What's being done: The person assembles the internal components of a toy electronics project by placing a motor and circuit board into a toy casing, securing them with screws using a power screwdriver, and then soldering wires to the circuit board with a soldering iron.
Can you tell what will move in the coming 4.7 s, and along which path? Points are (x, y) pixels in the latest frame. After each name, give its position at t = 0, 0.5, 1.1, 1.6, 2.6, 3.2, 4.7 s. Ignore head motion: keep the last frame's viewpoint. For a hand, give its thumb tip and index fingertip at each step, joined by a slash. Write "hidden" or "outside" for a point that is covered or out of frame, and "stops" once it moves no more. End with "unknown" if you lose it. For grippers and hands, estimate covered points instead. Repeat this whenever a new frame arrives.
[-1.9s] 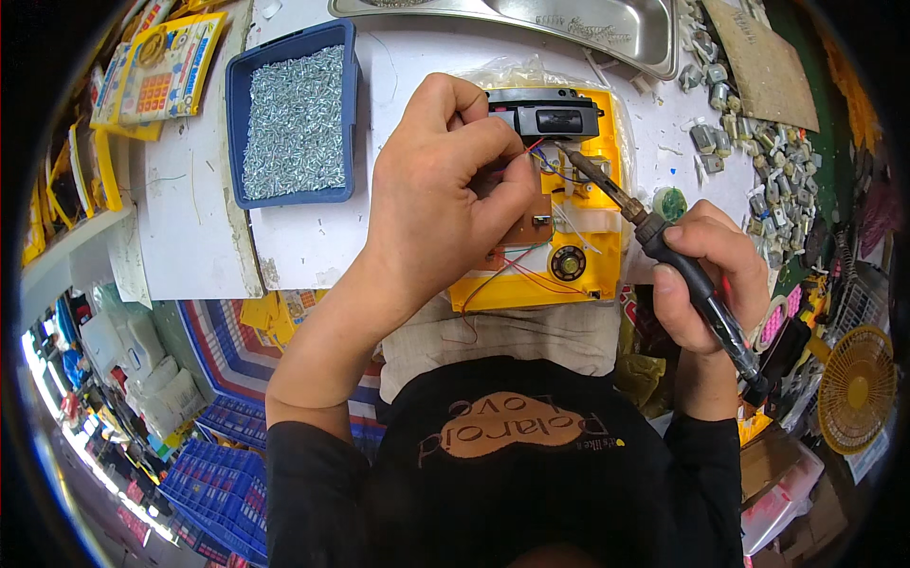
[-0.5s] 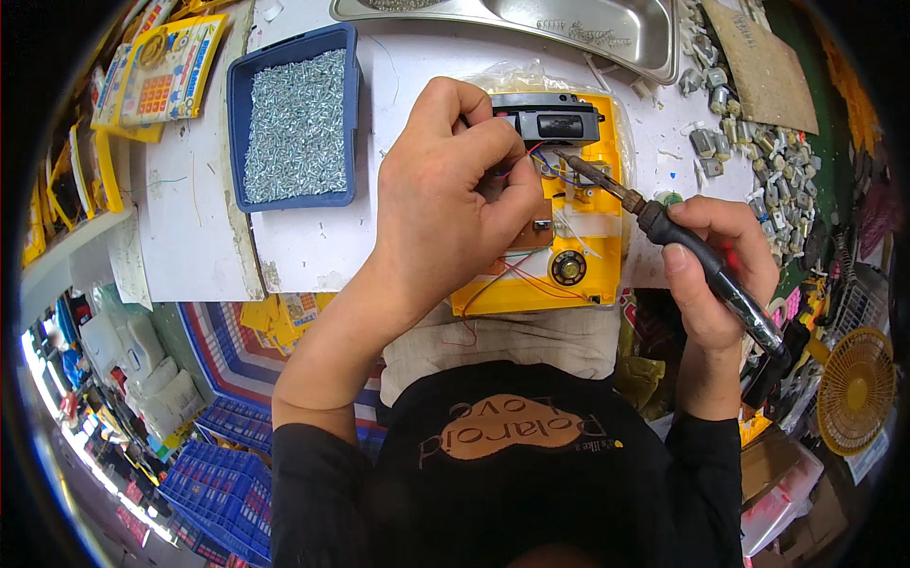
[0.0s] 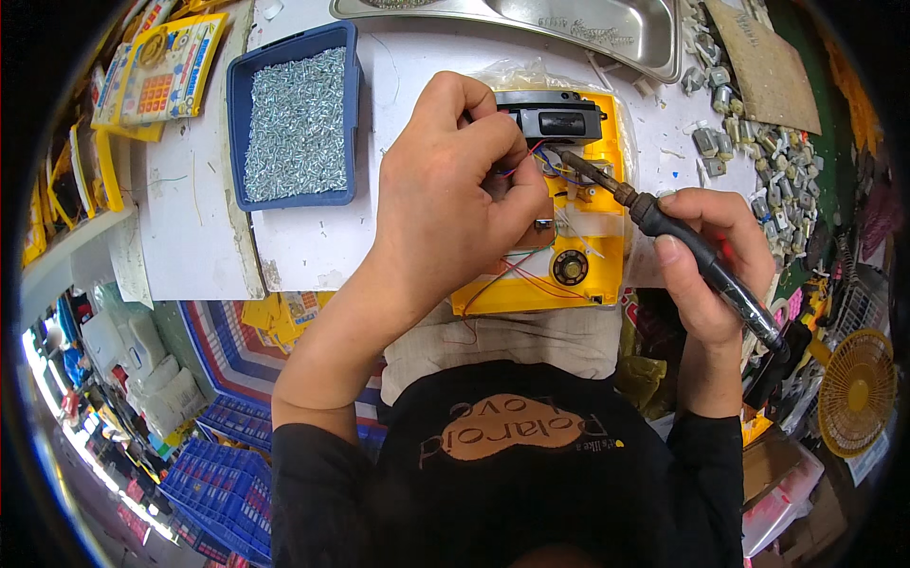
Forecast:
black-handled soldering iron: (665, 227) (661, 216) (669, 210) (698, 240) (730, 243) (619, 162) (717, 272)
left hand: (517, 165)/(508, 161) (524, 164)/(506, 165) (516, 154)/(506, 155) (515, 152)/(504, 155) (560, 239)/(580, 231) (555, 212)/(546, 208) (532, 237)/(552, 220)
right hand: (652, 244)/(666, 200) (648, 233)/(661, 191) (662, 221)/(669, 183) (694, 266)/(708, 223) (725, 268)/(740, 227) (587, 215)/(614, 132) (724, 313)/(728, 247)

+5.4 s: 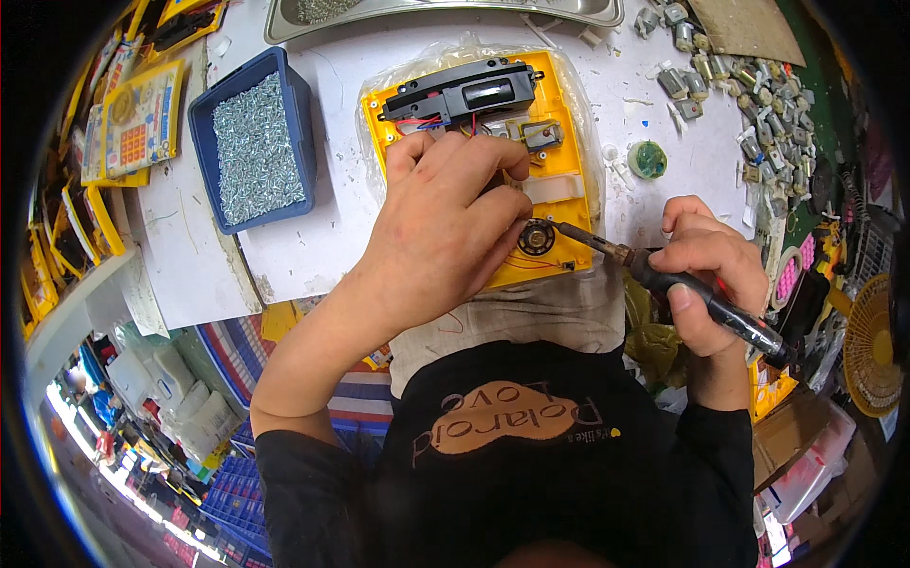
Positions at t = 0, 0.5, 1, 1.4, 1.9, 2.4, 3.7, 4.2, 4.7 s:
black-handled soldering iron: (660, 275) (657, 277) (654, 283) (677, 278) (673, 288) (683, 288) (733, 262) (733, 259) (725, 235)
small round black speaker: (536, 237) (536, 237) (536, 237) (559, 216) (567, 213) (565, 206) (540, 235) stops
left hand: (509, 227)/(512, 219) (497, 230)/(519, 214) (502, 228)/(514, 216) (504, 229)/(515, 215) (539, 244)/(536, 197) (544, 235)/(560, 183) (520, 258)/(522, 240) (515, 251)/(525, 227) (513, 213)/(523, 199)
right hand: (669, 289)/(662, 258) (654, 286)/(646, 257) (649, 292)/(654, 255) (672, 287)/(677, 252) (679, 303)/(681, 261) (692, 303)/(693, 263) (769, 295)/(750, 243) (767, 290)/(749, 240) (754, 264)/(739, 217)

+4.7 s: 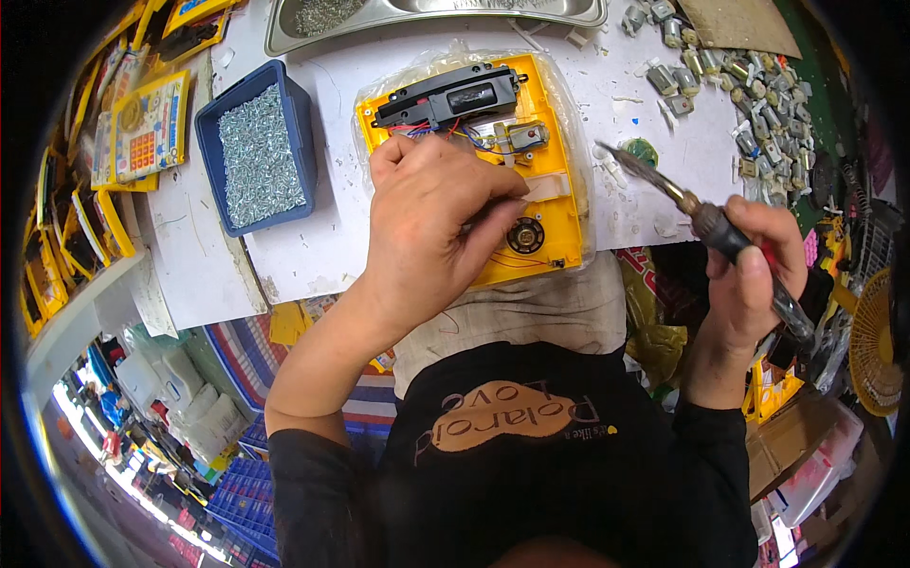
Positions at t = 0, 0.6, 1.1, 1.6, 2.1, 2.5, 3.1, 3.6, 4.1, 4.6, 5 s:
black-handled soldering iron: (715, 229) (662, 242) (657, 240) (652, 240) (651, 240) (684, 229) (693, 226) (660, 261) (654, 258) (660, 270) (682, 265)
left hand: (503, 213)/(511, 199) (489, 231)/(502, 215) (486, 234)/(502, 216) (490, 236)/(498, 219) (489, 236)/(498, 220) (490, 233)/(498, 218) (498, 220)/(508, 200) (501, 225)/(508, 211) (501, 226)/(510, 213) (502, 226)/(511, 212) (498, 238)/(501, 222)
right hand: (745, 256)/(731, 210) (663, 250)/(669, 228) (643, 245)/(651, 230) (637, 248)/(650, 226) (632, 243)/(643, 229) (686, 242)/(691, 218) (696, 237)/(701, 212) (653, 268)/(663, 248) (643, 262)/(655, 246) (651, 273)/(668, 257) (686, 271)/(699, 250)

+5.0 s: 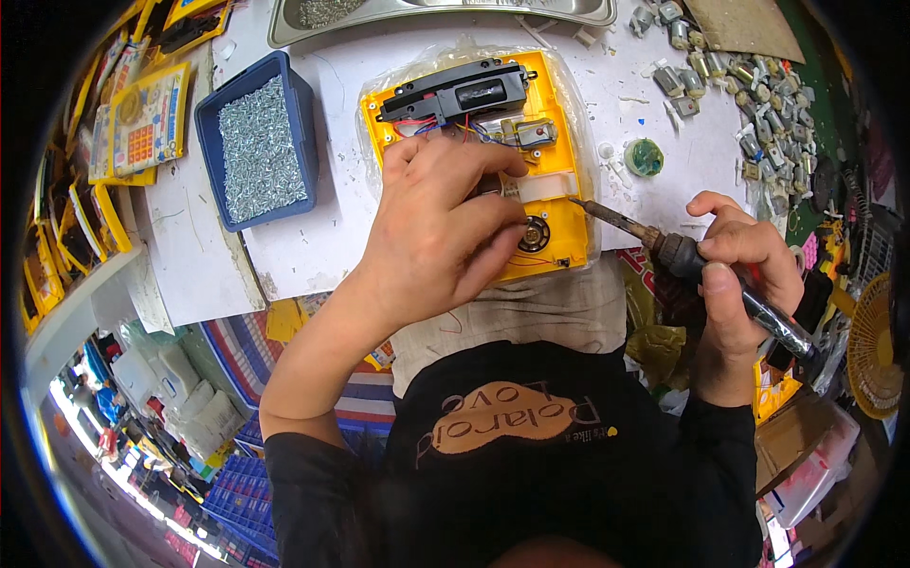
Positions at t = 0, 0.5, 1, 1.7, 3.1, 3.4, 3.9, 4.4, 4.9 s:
black-handled soldering iron: (691, 264) (830, 287) (860, 246) hidden hidden hidden hidden hidden hidden
left hand: (504, 234)/(509, 217) (482, 239)/(494, 195) (388, 228)/(383, 215) (445, 231)/(430, 216) (510, 165)/(527, 132) (516, 175)/(543, 136) (508, 178)/(537, 137) (498, 183)/(527, 141) (501, 185)/(528, 146)
right hand: (695, 270)/(708, 250) (847, 293)/(840, 285) (866, 235)/(859, 235) (547, 136)/(578, 127) (578, 137)/(571, 110) (567, 141)/(561, 117) (562, 144)/(557, 121) (563, 151)/(559, 125) (568, 150)/(571, 133)

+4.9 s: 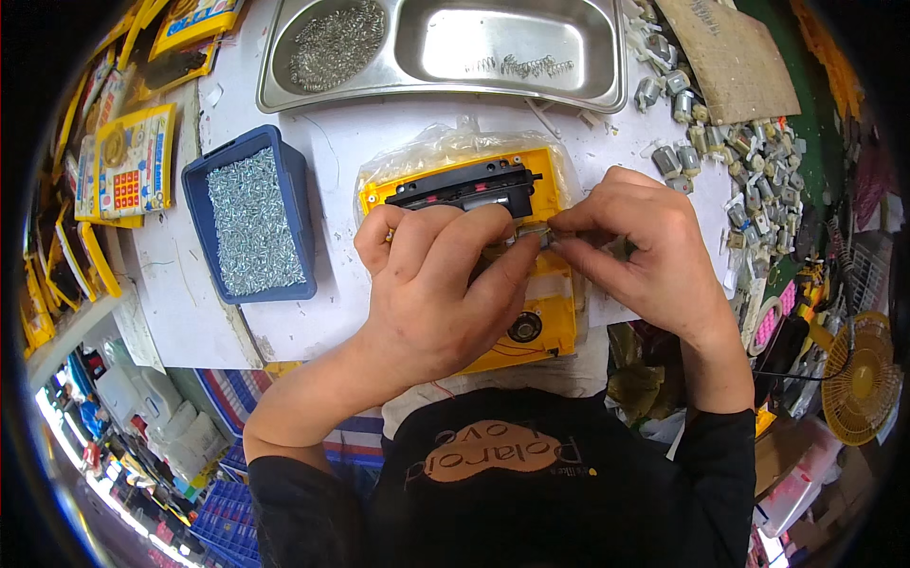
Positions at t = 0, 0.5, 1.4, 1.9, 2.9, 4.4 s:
black-handled soldering iron: hidden hidden (841, 275) (803, 356) (667, 340) (830, 350)
small silver motor with white cam: (535, 234) (548, 239) (540, 218) (540, 212) hidden (537, 213)
left hand: (498, 277)/(528, 246) (503, 282)/(536, 248) (515, 247)/(517, 234) (519, 246)/(518, 235) unknown
right hand: (565, 245)/(570, 229) (577, 257)/(580, 235) (850, 313)/(844, 300) (802, 398)/(810, 364) (667, 377)/(680, 351) (832, 386)/(835, 365)

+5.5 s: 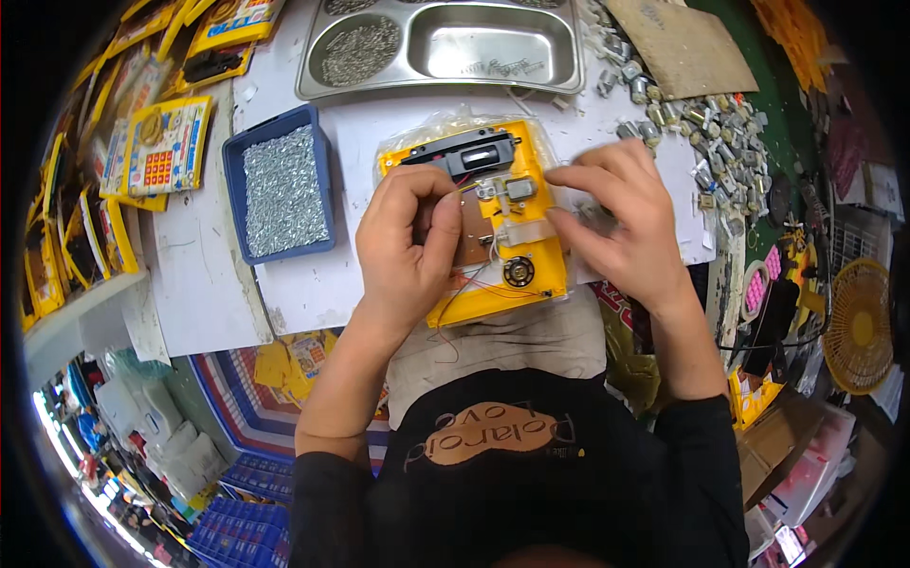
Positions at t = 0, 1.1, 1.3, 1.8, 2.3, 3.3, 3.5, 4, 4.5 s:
small silver motor with white cam: (519, 189) (598, 318) (600, 323) (563, 363) (610, 291) hidden hidden hidden hidden
small silver motor: (628, 132) (628, 132) (628, 132) (628, 132) (628, 132) (628, 132) (628, 132) (632, 148) (597, 286)
left hand: (451, 199)/(447, 192) (563, 330)/(582, 315) (565, 333)/(590, 319) (562, 357)/(585, 347) (461, 326)/(466, 319) (545, 332)/(547, 326) (543, 343)/(551, 336) (467, 329)/(467, 314) (566, 297)/(570, 281)
right hand: (576, 210)/(575, 175) (596, 340)/(595, 305) (598, 347)/(602, 314) (587, 379)/(611, 354) (609, 306)/(613, 296) (650, 286)/(651, 258) (690, 166)/(689, 149) (622, 165)/(634, 147) (594, 314)/(591, 271)

